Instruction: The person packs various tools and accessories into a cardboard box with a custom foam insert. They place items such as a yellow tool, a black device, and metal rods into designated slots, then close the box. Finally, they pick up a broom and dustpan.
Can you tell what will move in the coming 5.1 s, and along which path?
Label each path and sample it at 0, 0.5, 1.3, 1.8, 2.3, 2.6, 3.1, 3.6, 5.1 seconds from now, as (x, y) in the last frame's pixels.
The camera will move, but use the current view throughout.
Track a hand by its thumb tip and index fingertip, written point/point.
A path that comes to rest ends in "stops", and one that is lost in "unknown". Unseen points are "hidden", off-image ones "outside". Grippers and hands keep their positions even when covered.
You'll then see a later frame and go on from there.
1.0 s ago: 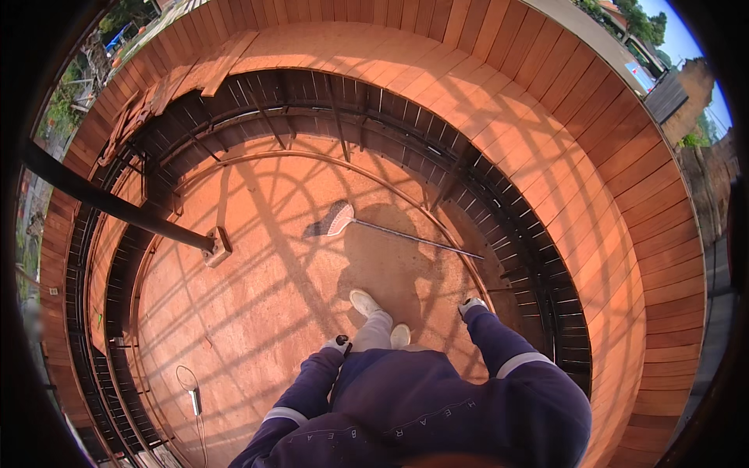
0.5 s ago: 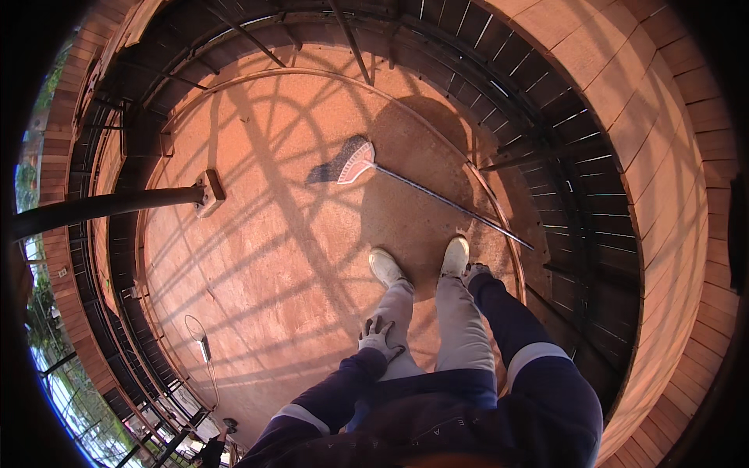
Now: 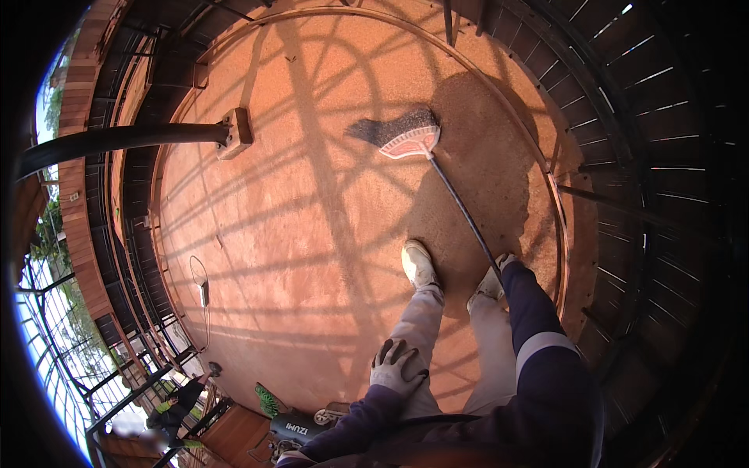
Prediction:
broom with pink head, black bristles and dark handle: (451, 191) (453, 189) (412, 164) (414, 439) hidden hidden hidden hidden hidden
left hand: (424, 375)/(414, 350) (416, 371)/(408, 348) (430, 364)/(421, 346) (359, 354)/(358, 349) (355, 342)/(350, 342) (399, 326)/(393, 321) (372, 304)/(369, 304) (357, 313)/(360, 314) (339, 183)/(344, 187)
right hand: (497, 261)/(506, 256) (492, 266)/(506, 253) (478, 254)/(482, 256) (514, 440)/(528, 416) unknown

